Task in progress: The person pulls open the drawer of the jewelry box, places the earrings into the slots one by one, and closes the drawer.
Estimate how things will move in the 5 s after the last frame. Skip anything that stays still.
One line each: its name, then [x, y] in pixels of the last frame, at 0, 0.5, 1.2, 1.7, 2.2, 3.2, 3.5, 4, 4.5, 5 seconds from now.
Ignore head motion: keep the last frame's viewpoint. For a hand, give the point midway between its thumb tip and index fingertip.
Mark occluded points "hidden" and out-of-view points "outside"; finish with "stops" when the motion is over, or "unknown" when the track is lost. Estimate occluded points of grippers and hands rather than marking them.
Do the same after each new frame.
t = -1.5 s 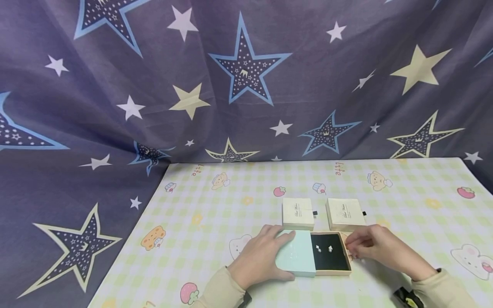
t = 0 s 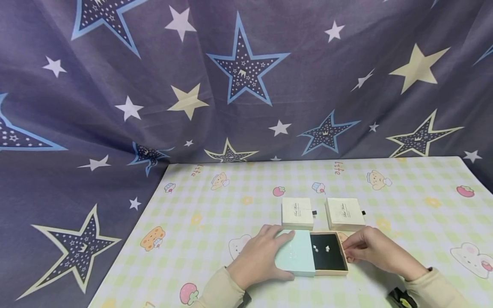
mint green jewelry box with drawer: [303, 252] [300, 253] [297, 253] [295, 253] [295, 253] [295, 253] [295, 253] [292, 253] [269, 242] [255, 221]
left hand: [287, 251] [288, 252] [288, 252] [288, 252] [287, 252] [288, 252] [288, 252] [284, 252] [262, 241] [249, 222]
right hand: [336, 252] [327, 254] [312, 254] [306, 254] [306, 246] [298, 249] [298, 249] [295, 251] [275, 239] [260, 219]

